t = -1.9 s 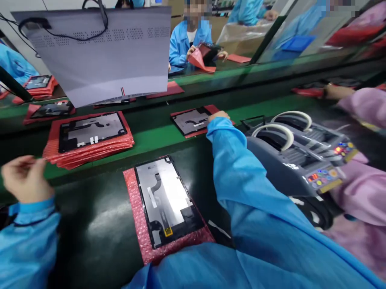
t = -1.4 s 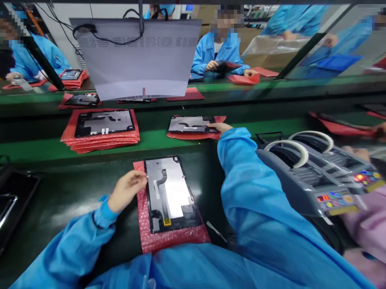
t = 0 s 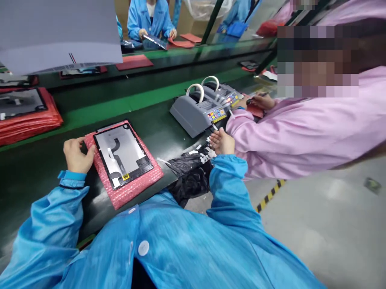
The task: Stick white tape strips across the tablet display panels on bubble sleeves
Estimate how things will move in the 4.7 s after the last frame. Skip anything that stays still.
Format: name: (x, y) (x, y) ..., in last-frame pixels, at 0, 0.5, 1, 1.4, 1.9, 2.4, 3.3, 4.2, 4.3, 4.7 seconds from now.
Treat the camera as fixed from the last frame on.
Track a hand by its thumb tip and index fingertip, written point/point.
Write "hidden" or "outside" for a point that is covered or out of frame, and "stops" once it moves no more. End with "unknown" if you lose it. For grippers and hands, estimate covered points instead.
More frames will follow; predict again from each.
white tape strip: (215, 128) (153, 134) (118, 145) (120, 144) (116, 143) stops
white tape strip: hidden hidden hidden hidden (215, 126) (226, 122) (147, 129) (141, 134) stops
white tape strip: hidden hidden hidden hidden hidden (217, 126) (146, 144) (139, 147) stops
left hand: (93, 147)/(86, 139) (112, 156)/(114, 148) (115, 158)/(118, 149) (115, 158)/(116, 146) (102, 141)/(101, 136) (116, 139)/(114, 137) (146, 143)/(143, 146) (136, 148)/(135, 152) stops
right hand: (216, 127)/(214, 132) (154, 134)/(156, 137) (119, 141)/(121, 145) (121, 142)/(123, 138) (219, 126)/(216, 133) (225, 123)/(226, 127) (146, 143)/(154, 132) (141, 145)/(145, 136) stops

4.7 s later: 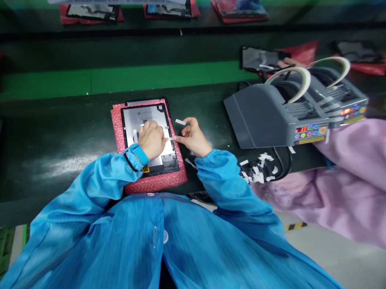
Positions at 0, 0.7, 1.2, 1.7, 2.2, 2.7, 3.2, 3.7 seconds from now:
tablet display panel on red bubble sleeve: (150, 138) (150, 138) (150, 138) (150, 138) (150, 138) (149, 140) (148, 140) (138, 139)
white tape strip: (180, 122) (171, 131) (169, 134) (169, 135) (166, 134) stops
left hand: (165, 139)/(162, 140) (165, 129)/(162, 133) (164, 132)/(160, 136) (166, 138)/(163, 135) (158, 133)/(160, 131) (117, 148)/(114, 154) (120, 141)/(118, 148) (104, 134)/(105, 142)
right hand: (173, 138)/(183, 125) (173, 131)/(176, 131) (172, 133)/(172, 135) (176, 139)/(170, 134) (178, 147)/(170, 135) (180, 149)/(171, 141) (171, 136)/(168, 136) (161, 129)/(161, 128)

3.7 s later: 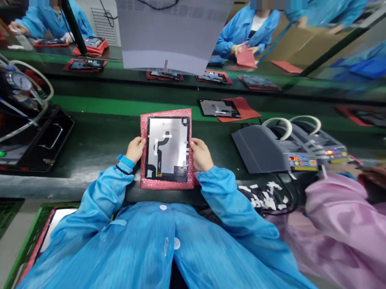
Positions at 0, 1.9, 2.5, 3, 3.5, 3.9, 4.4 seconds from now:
tablet display panel on red bubble sleeve: (168, 149) (118, 142) (114, 143) stops
tablet display panel on red bubble sleeve: (219, 108) (210, 99) (201, 111) (188, 130) (175, 154) (173, 153) (180, 155)
white tape strip: hidden hidden hidden hidden hidden (295, 175) (223, 151)
left hand: (145, 140)/(144, 146) (138, 141)/(134, 139) (165, 142)/(165, 142) (163, 117)/(160, 124) (157, 141)/(149, 130) (158, 137)/(152, 127) (168, 154)/(172, 149)
right hand: (188, 143)/(187, 143) (231, 92)/(230, 100) unknown

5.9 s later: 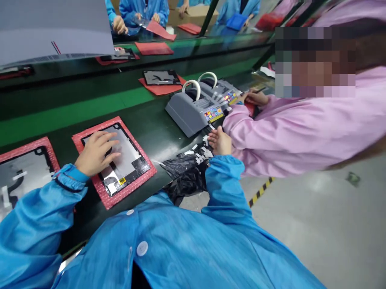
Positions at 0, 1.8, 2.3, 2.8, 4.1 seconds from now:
tablet display panel: (161, 78) (133, 89) (131, 96) (126, 113) (117, 154)
red bubble sleeve: (162, 85) (120, 89) (104, 92) (108, 159) (117, 159)
white tape strip: (212, 127) (145, 75) (147, 83) (152, 100) (102, 145)
left hand: (118, 153)/(120, 144) (120, 103)/(120, 102) (108, 103)/(106, 102) (91, 164)/(87, 168) (109, 158)/(112, 147)
right hand: (218, 126)/(214, 134) (138, 92)/(149, 80) unknown

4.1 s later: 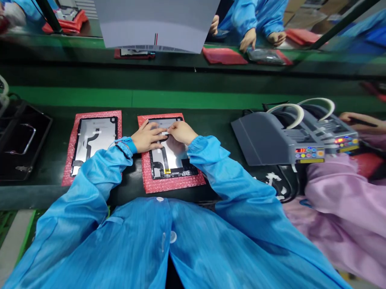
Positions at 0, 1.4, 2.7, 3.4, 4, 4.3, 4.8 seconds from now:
white tape strip: hidden (320, 171) (210, 135) (200, 132) (201, 134) (193, 139) (187, 139)
white tape strip: hidden hidden (196, 148) (188, 144) (189, 146) hidden hidden
left hand: (162, 146)/(167, 138) (187, 157)/(188, 153) (188, 147)/(185, 150) (184, 143)/(181, 147) (183, 140)/(181, 140) (187, 135)/(185, 139) (183, 137)/(179, 141)
right hand: (167, 130)/(168, 135) (318, 170)/(311, 175) (200, 148)/(211, 140) (191, 144)/(200, 135) (194, 141)/(201, 137) (193, 143)/(194, 142) (189, 139)/(192, 142)

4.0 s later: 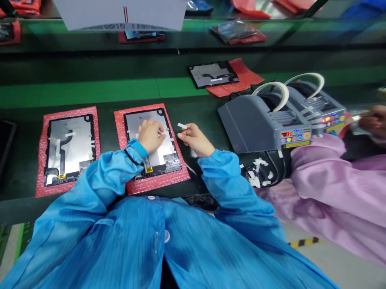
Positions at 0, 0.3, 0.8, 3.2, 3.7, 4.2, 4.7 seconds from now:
tablet display panel: (213, 75) (213, 75) (213, 75) (165, 74) (153, 89) (151, 130) (163, 138)
red bubble sleeve: (236, 79) (236, 79) (236, 79) (175, 87) (156, 115) (148, 159) (147, 151)
white tape strip: (182, 126) (173, 133) (168, 133) hidden hidden hidden hidden
left hand: (164, 134)/(163, 134) (168, 129)/(166, 132) (164, 131)/(161, 136) (133, 128)/(130, 126) (137, 90)/(143, 98) (133, 135)/(132, 134) (126, 139)/(115, 130)
right hand: (175, 135)/(183, 129) (172, 137)/(174, 136) (171, 133)/(174, 135) (182, 79)/(191, 73) (162, 104)/(164, 102) (164, 115)/(172, 124) (175, 130)/(181, 137)

